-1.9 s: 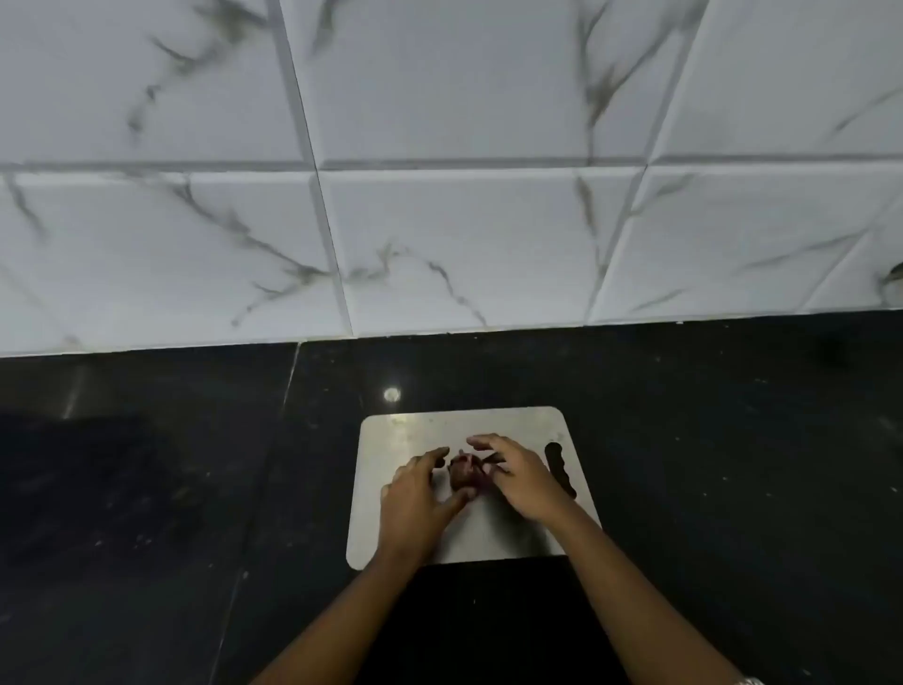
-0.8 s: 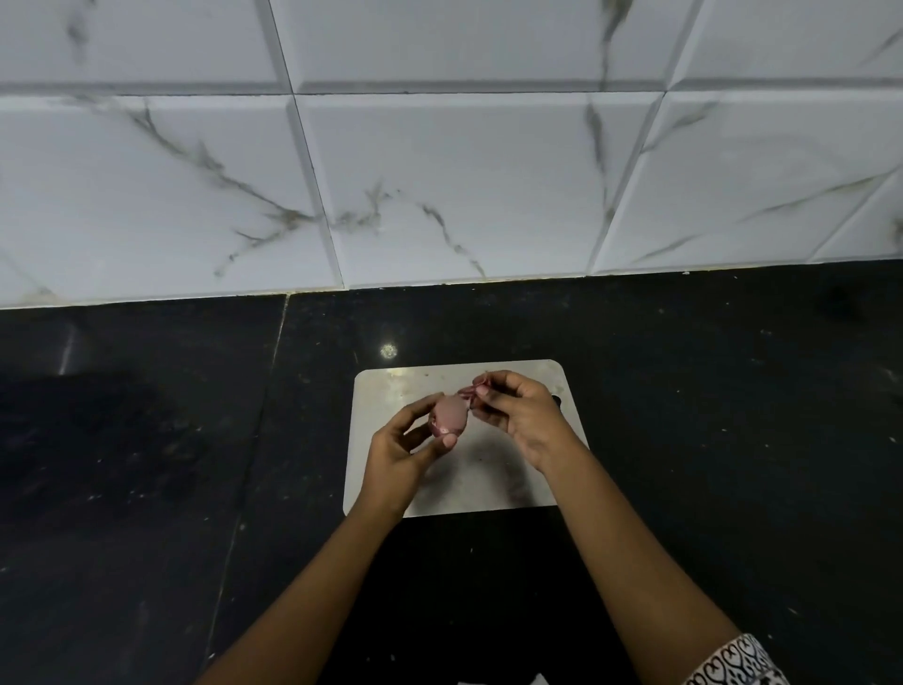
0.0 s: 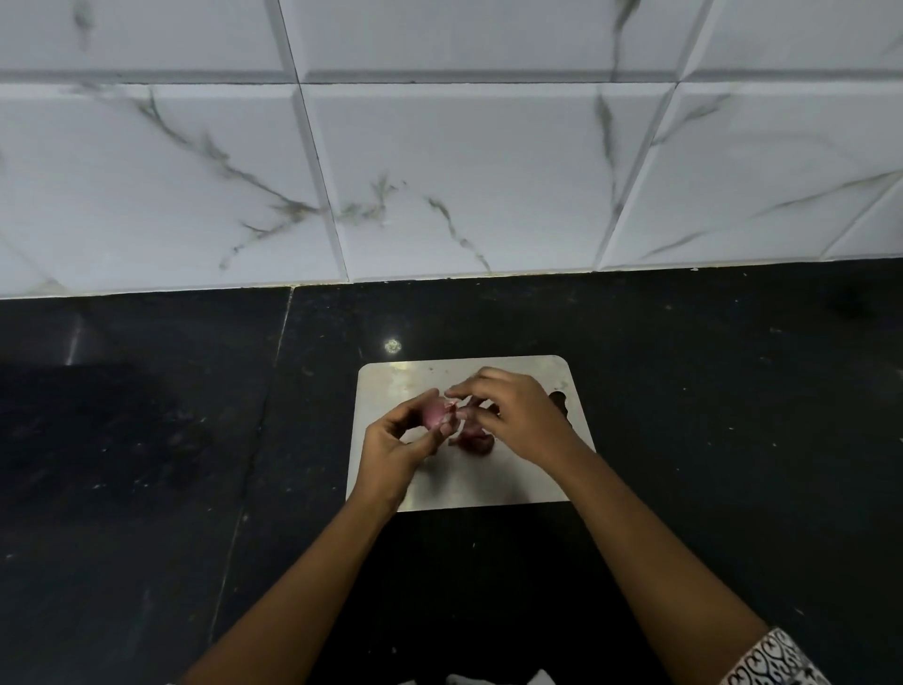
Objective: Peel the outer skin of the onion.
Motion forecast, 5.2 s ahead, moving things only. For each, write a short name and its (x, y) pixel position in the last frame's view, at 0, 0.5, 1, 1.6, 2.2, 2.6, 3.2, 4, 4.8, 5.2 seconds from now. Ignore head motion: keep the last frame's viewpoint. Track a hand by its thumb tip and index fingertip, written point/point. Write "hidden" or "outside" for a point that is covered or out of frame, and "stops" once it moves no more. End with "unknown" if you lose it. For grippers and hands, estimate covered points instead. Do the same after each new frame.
small red onion: (437, 412) (445, 414) (434, 411) (430, 402) (440, 407) (439, 403) (441, 400) (430, 397) (437, 391) (438, 391)
left hand: (453, 427)/(441, 392) (454, 431)/(443, 390) (445, 435)/(440, 393) (406, 396)/(441, 398) (439, 404)/(449, 398) (432, 407)/(450, 399) (434, 395)/(447, 396) (422, 396)/(434, 393) stops
right hand: (459, 408)/(445, 391) (457, 405)/(463, 398) (479, 396)/(475, 401) (470, 396)/(464, 376) (446, 410)/(451, 397) (452, 419)/(453, 413) (454, 392)/(453, 386) (476, 411)/(475, 407) (451, 405)/(454, 395) (450, 387)/(449, 380)

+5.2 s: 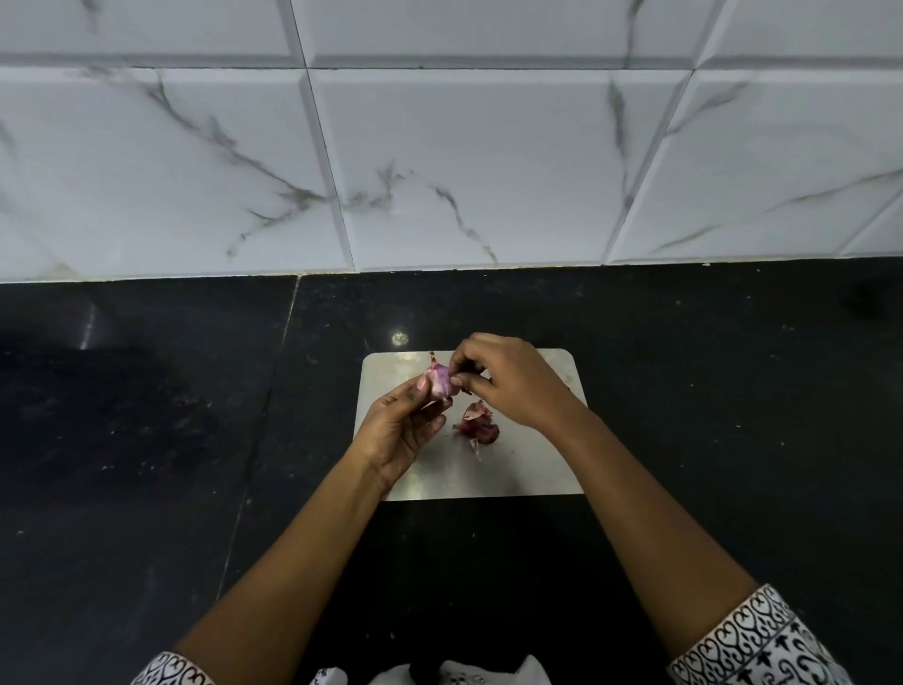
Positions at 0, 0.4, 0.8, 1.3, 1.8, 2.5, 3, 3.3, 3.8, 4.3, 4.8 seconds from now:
small red onion: (440, 381) (427, 376) (436, 387) (439, 386) (436, 389) (439, 385) (442, 398) (430, 401) (436, 400) stops
left hand: (427, 381)/(442, 374) (408, 379)/(432, 376) (432, 391)/(438, 381) (433, 392)/(438, 377) (433, 395)/(440, 381) (443, 388)/(440, 372) (437, 403)/(448, 381) (424, 404)/(452, 388) (418, 396)/(441, 383) (430, 394)/(435, 370) (430, 399)/(438, 375)
right hand: (453, 378)/(452, 370) (483, 398)/(479, 392) (467, 384)/(463, 374) (459, 379)/(455, 372) (452, 382)/(459, 381) (460, 378)/(461, 371) (472, 372)/(482, 373) (488, 388)/(491, 384) (475, 398)/(482, 389) (448, 386)/(453, 371) (445, 390)/(460, 391)

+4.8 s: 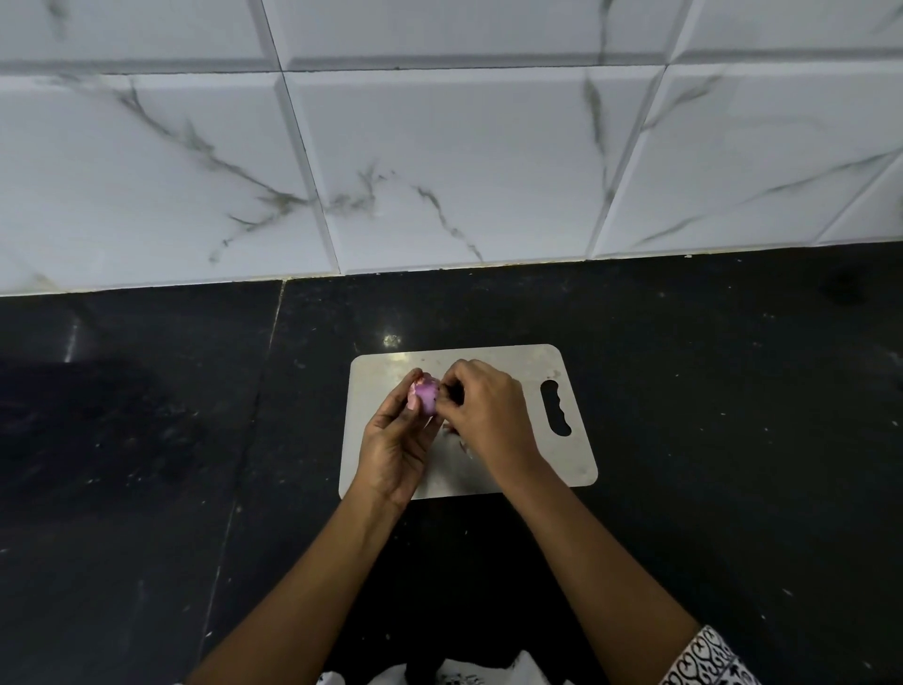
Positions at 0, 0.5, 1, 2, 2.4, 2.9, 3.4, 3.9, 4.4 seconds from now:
left hand: (418, 398)/(425, 374) (414, 383)/(434, 373) (409, 388)/(441, 385) (416, 406)/(427, 375) (413, 406)/(430, 383) (415, 408)/(434, 392) (427, 411)/(430, 376) (413, 406)/(425, 384) (408, 398)/(434, 386)
right hand: (432, 389)/(447, 389) (445, 407)/(428, 374) (448, 404)/(448, 392) (472, 408)/(464, 393) (438, 394)/(431, 377) (437, 406)/(446, 398) (446, 386)/(448, 379) (473, 367)/(473, 366) (469, 387)/(453, 369)

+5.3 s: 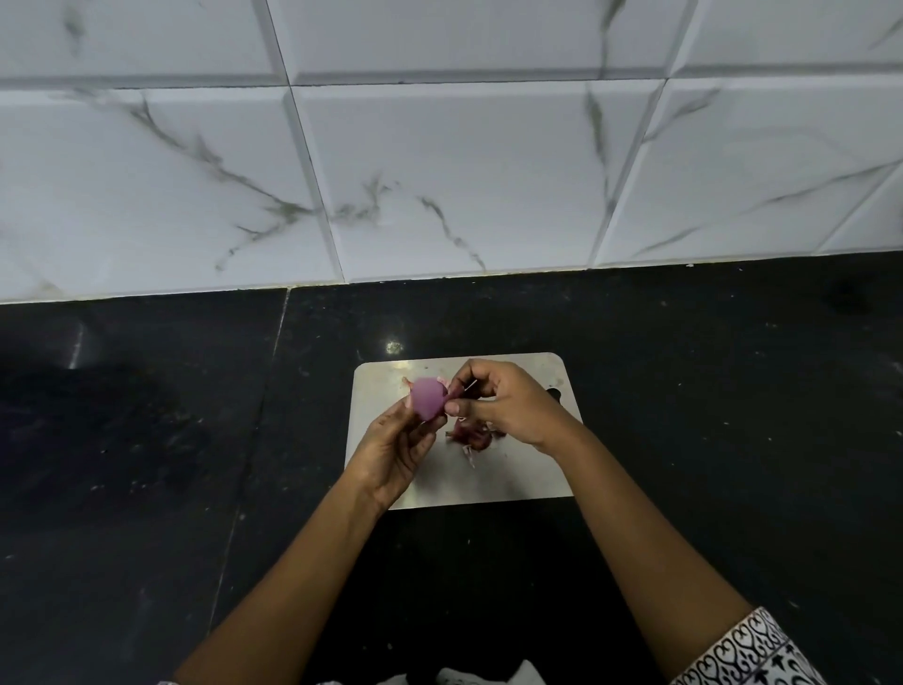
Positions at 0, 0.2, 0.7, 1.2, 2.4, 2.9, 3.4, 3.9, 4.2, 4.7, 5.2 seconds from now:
small red onion: (427, 398) (428, 400) (417, 400) (428, 400) (432, 399) (435, 413) (432, 407) (441, 420) stops
left hand: (424, 393)/(439, 396) (409, 385)/(439, 393) (404, 386)/(435, 403) (413, 385)/(441, 394) (417, 389)/(443, 390) (451, 434)/(431, 380) (444, 419)/(438, 384) (449, 430)/(447, 388) (447, 421)/(446, 386) (445, 420)/(446, 387) (450, 436)/(448, 388)
right hand: (446, 408)/(451, 398) (446, 418)/(450, 406) (467, 412)/(464, 395) (439, 387)/(438, 373) (456, 386)/(447, 372) (449, 393)/(444, 385) (455, 400)/(448, 391) (453, 419)/(461, 412) (459, 405)/(452, 400) (451, 415)/(460, 404) (465, 400)/(463, 400)

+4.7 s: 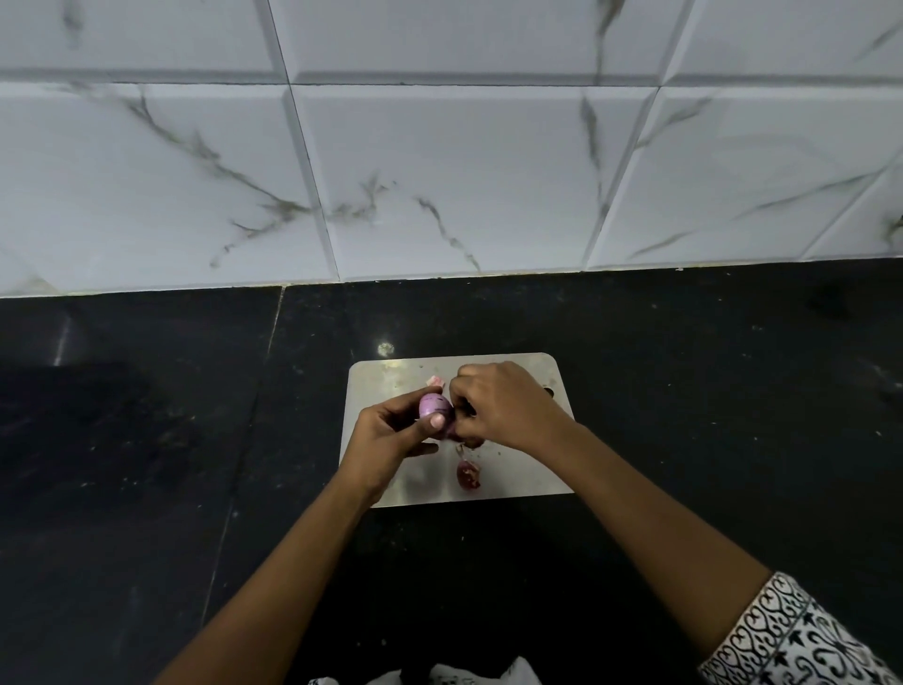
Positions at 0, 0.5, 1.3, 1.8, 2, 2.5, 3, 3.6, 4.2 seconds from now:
small red onion: (436, 412) (437, 411) (430, 405) (423, 390) (420, 383) (406, 398) (417, 393) (425, 397) (429, 390)
left hand: (441, 417)/(442, 385) (445, 433)/(443, 385) (443, 429)/(437, 382) (444, 419)/(430, 376) (438, 411)/(421, 364) (402, 403)/(418, 378) (415, 387)/(428, 368) (415, 382)/(441, 380) (423, 379)/(438, 369)
right hand: (446, 413)/(455, 401) (460, 398)/(459, 398) (444, 393)/(450, 389) (448, 385)/(437, 391) (445, 382)/(435, 387) (475, 392)/(468, 385) (432, 379)/(424, 364) (439, 394)/(443, 389) (454, 389)/(448, 386)

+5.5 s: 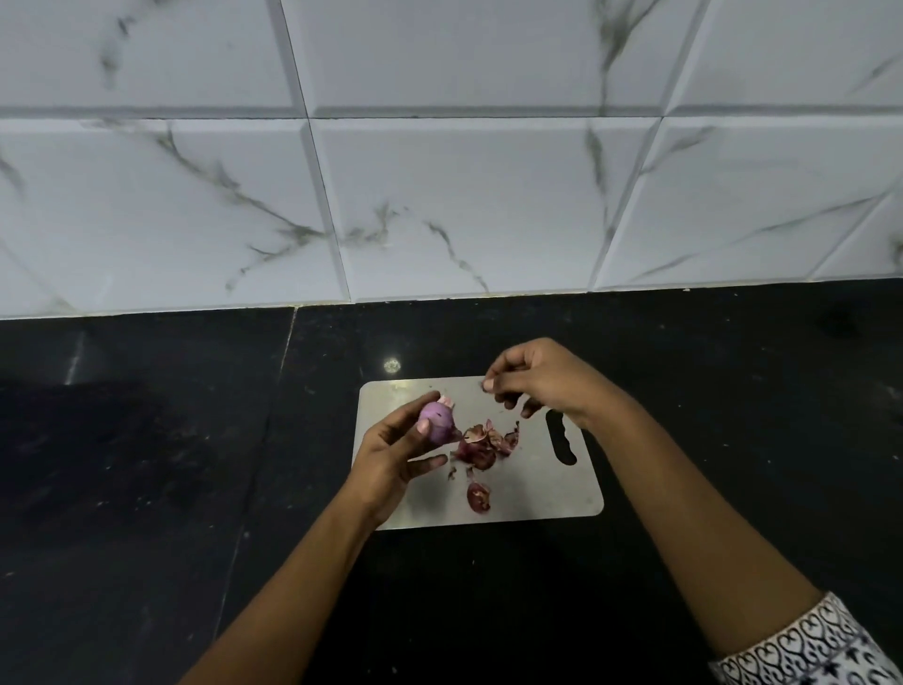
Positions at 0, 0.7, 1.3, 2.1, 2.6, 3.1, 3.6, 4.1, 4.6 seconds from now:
small red onion: (436, 422) (432, 414) (432, 412) (428, 404) (436, 408) (436, 414) (439, 407) (435, 412) (433, 413)
left hand: (433, 420)/(440, 397) (423, 403)/(447, 402) (431, 413)/(438, 391) (424, 405)/(439, 386) (438, 414)/(444, 394) (430, 421)/(436, 401) (441, 418)/(442, 395) (444, 426)/(437, 398) (438, 426)/(435, 399)
right hand: (486, 385)/(483, 389) (462, 406)/(451, 398) (441, 403)/(442, 398) (430, 399)/(445, 394) (436, 403)/(448, 398) (479, 406)/(473, 397) (452, 406)/(450, 389) (431, 411)/(448, 398) (437, 404)/(454, 397)

